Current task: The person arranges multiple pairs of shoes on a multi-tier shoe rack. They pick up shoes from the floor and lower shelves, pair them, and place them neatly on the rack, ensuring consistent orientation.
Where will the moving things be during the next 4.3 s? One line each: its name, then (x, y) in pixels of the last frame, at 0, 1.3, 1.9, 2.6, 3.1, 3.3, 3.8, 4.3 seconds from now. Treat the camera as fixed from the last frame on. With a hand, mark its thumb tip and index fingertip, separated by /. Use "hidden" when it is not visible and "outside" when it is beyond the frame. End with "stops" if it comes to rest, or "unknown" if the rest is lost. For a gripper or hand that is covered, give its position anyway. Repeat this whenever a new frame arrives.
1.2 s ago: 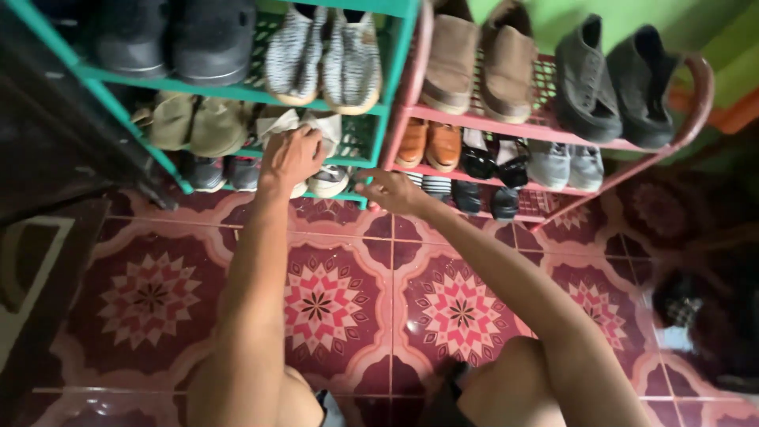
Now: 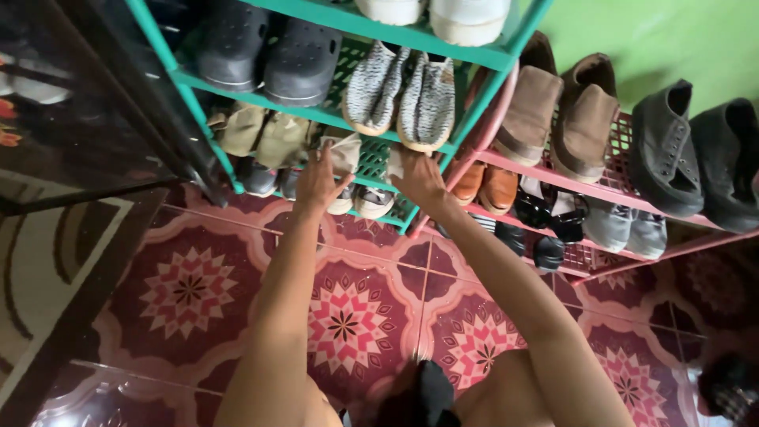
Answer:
black-and-white knit slip-on shoe: (427, 102) (422, 259) (438, 319) (451, 316) stops
black slide with white stripes: (482, 224) (482, 224) (482, 224) (482, 224) (482, 224) (473, 232) (483, 270) (481, 239)
cream bow sandal: (397, 163) (418, 170) stops
left hand: (351, 176)/(329, 141) (413, 264)/(427, 217) (417, 312)/(408, 293) (426, 273)/(415, 256) (445, 279)/(435, 267) (438, 270)/(428, 258) (418, 267)/(411, 251) (464, 226)/(444, 196)
right hand: (387, 174)/(397, 144) (426, 305)/(423, 297) (443, 329)/(447, 318) (485, 272)/(491, 262) (463, 220)/(466, 211) (461, 221)/(460, 211) (463, 290)/(468, 264) (446, 282)/(453, 275)

